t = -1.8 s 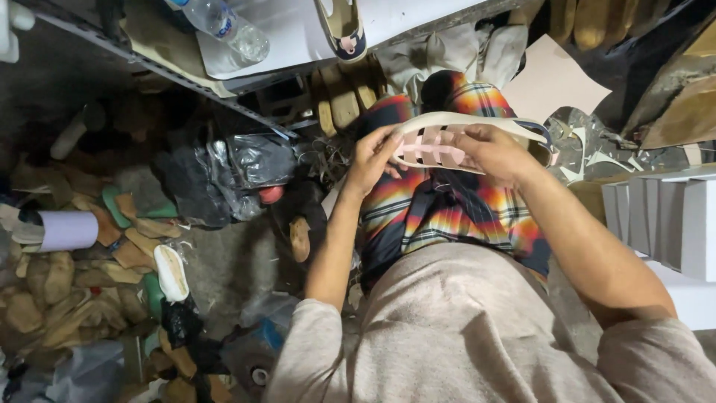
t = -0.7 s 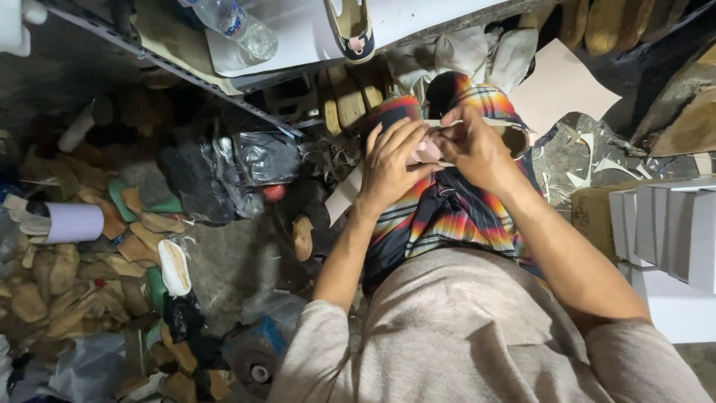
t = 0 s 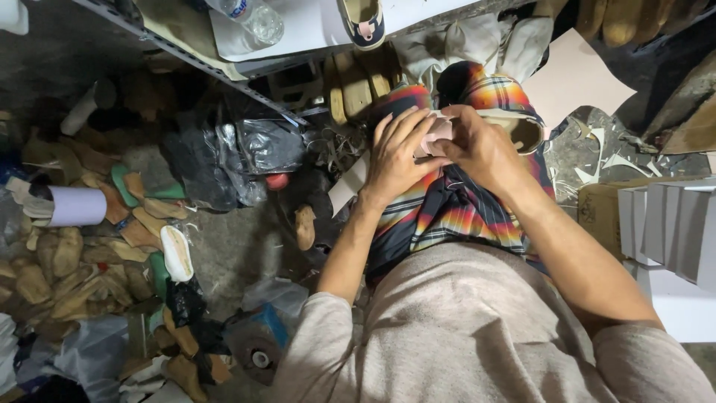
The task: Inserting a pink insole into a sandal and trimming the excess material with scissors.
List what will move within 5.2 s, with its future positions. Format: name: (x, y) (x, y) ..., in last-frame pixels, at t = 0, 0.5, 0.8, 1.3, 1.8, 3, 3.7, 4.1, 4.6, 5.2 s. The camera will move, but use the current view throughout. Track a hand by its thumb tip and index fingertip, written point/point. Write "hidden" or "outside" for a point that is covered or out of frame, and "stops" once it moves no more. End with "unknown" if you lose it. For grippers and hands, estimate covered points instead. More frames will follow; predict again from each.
beige sandal with pink straps: (470, 132) (469, 134) (468, 133) (471, 131) (461, 139) (450, 123) (468, 132) (460, 135) stops
white paper shoe insert: hidden hidden hidden hidden hidden hidden (508, 85) (430, 179) (456, 195) (458, 209)
left hand: (449, 163)/(434, 118) (448, 163)/(434, 117) (446, 163)/(433, 117) (449, 162)/(434, 117) (392, 132)/(385, 115) (375, 120)/(378, 111) (479, 156)/(451, 64) (437, 234)/(425, 141) (446, 222)/(454, 162) (454, 235)/(459, 180)
right hand: (442, 149)/(442, 114) (443, 148)/(447, 104) (448, 152)/(447, 107) (447, 140)/(452, 120) (618, 56)/(609, 52) outside (536, 160)/(535, 131) (464, 233)/(452, 206) (458, 246)/(484, 166) (463, 237)/(464, 185)

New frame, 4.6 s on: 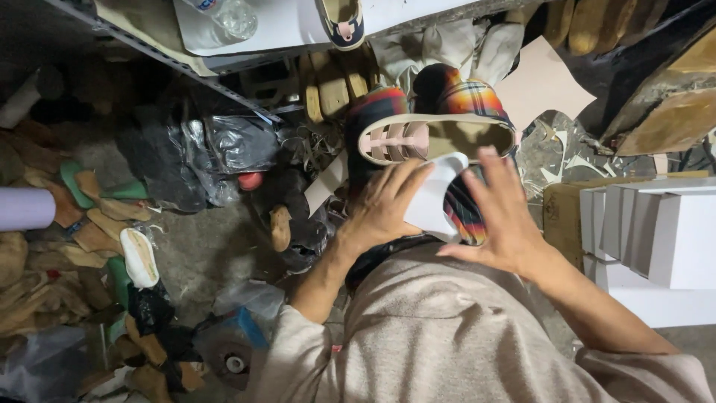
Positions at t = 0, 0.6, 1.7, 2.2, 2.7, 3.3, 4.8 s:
beige sandal with pink straps: (436, 139) (436, 139) (438, 140) (437, 136) (445, 139) (438, 139) (449, 166)
white paper shoe insert: (434, 199) (436, 214) (441, 143) (430, 141) (450, 142) hidden (444, 165)
left hand: (424, 226)/(433, 167) (432, 240)/(437, 185) (408, 162)/(401, 123) (402, 162)/(388, 127) (451, 172)/(451, 150) (435, 155)/(430, 165) (409, 136)/(457, 185)
right hand: (437, 252)/(463, 173) (441, 242)/(442, 190) (463, 171)/(456, 127) (440, 165)/(440, 131) (452, 131)/(451, 109) (437, 128)/(458, 120) (497, 105)/(483, 102)

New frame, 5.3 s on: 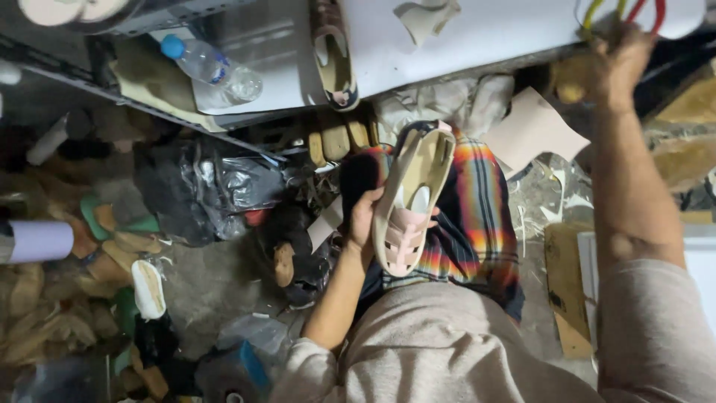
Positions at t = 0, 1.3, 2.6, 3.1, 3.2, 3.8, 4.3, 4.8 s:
beige sandal with pink straps: (412, 197) (374, 217) (395, 239) (396, 237) (393, 238) (396, 240) (399, 244) (400, 250)
white paper shoe insert: (416, 200) (386, 220) (407, 251) (407, 247) (404, 244) (410, 253) (413, 259) (415, 265)
scissors with red and yellow handles: (622, 13) (604, 172) (529, 217) (536, 217) (537, 218) (530, 221) stops
left hand: (383, 191)/(421, 185) (346, 204)/(391, 190) (371, 222)/(403, 209) (368, 218)/(396, 217) (367, 219)/(403, 210) (363, 211)/(426, 204) (362, 215)/(430, 217) (362, 222)/(430, 208)
right hand: (600, 43)/(608, 28) (561, 199)/(569, 187) (520, 231)/(559, 212) (526, 229)/(568, 221) (530, 230)/(572, 219) (524, 239)/(566, 216) (523, 231)/(566, 223) (524, 233)/(565, 223)

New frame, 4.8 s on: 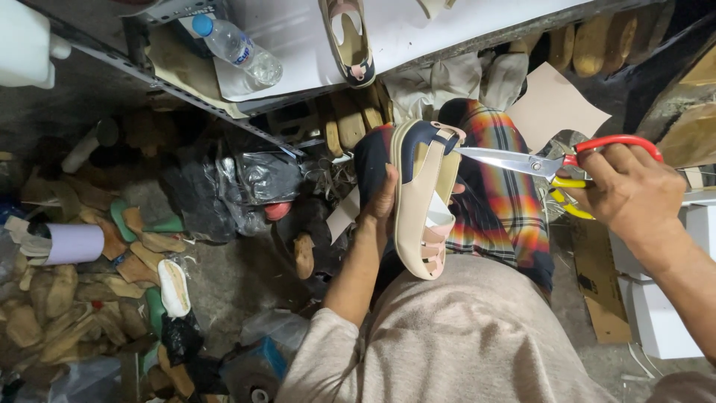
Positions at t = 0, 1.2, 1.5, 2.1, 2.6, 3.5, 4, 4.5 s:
beige sandal with pink straps: (423, 198) (435, 189) (423, 159) (422, 162) (420, 161) (422, 157) (426, 143) (411, 136)
white paper shoe insert: (439, 213) (443, 186) (435, 161) (434, 170) (436, 167) (437, 164) (428, 138) (415, 139)
scissors with red and yellow handles: (556, 169) (521, 144) (490, 226) (471, 219) (475, 216) (471, 211) (535, 175) (507, 168)
left hand: (385, 168)/(451, 158) (408, 166)/(443, 173) (390, 147)/(405, 137) (401, 160)/(424, 152) (402, 159)/(419, 146) (406, 158)/(410, 137) (385, 140)/(413, 129) (375, 142)/(398, 114)
right hand: (549, 179)/(591, 163) (513, 155)/(503, 167) (508, 228)/(467, 256) (478, 227)/(452, 252) (475, 223)/(461, 249) (472, 219)/(464, 242) (499, 194)/(506, 200) (467, 195)/(475, 192)

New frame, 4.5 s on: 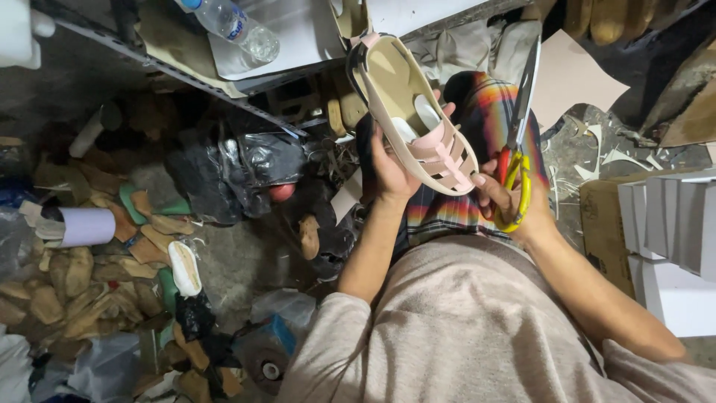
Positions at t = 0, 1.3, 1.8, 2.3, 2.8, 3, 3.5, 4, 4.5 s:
beige sandal with pink straps: (414, 115) (439, 183) (426, 140) (425, 141) (422, 146) (425, 137) (429, 125) (428, 125) (422, 123)
white paper shoe insert: (417, 119) (425, 193) (420, 143) (418, 152) (411, 157) (414, 135) (423, 116) (423, 117) (425, 123)
scissors with red and yellow handles: (515, 149) (544, 107) (569, 117) (573, 119) (569, 125) (564, 120) (559, 121) (546, 120) (536, 127)
left hand: (376, 123)/(400, 92) (421, 152)/(450, 167) (318, 125)/(372, 117) (323, 139)/(366, 104) (326, 143)/(356, 119) (327, 141)/(361, 104) (342, 132)/(372, 110) (340, 130)/(372, 109) (332, 111)/(368, 80)
right hand: (472, 177)/(480, 175) (504, 130)/(508, 130) (519, 136)/(526, 133) (519, 142)/(529, 135) (512, 149)/(527, 138) (516, 143)/(522, 136) (520, 134)/(517, 137) (493, 155)/(509, 143) (487, 164)/(514, 133)

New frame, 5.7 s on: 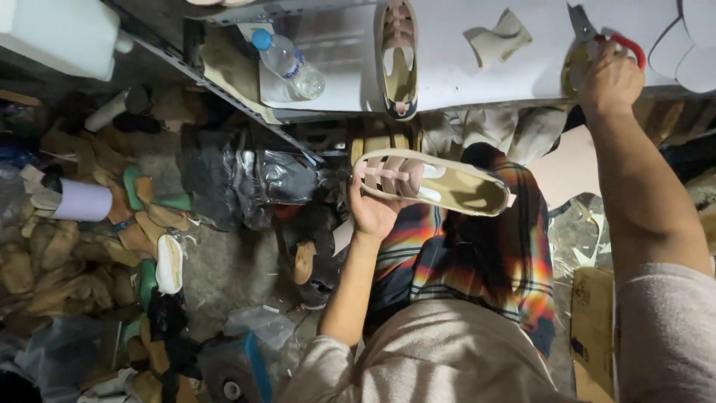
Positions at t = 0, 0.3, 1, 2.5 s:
beige sandal with pink straps: (432, 182) (431, 176) (458, 189) (442, 60)
white paper shoe insert: (430, 184) (429, 176) (458, 188) (444, 51)
scissors with red and yellow handles: (590, 43) (589, 46) (590, 58) (590, 58)
left hand: (357, 173)/(384, 156) (356, 168)/(387, 152) (393, 145)/(419, 148) (393, 187)/(420, 183)
right hand: (588, 62)/(609, 52) (597, 69)/(604, 64) (515, 220)/(509, 202) (448, 90)/(448, 96)

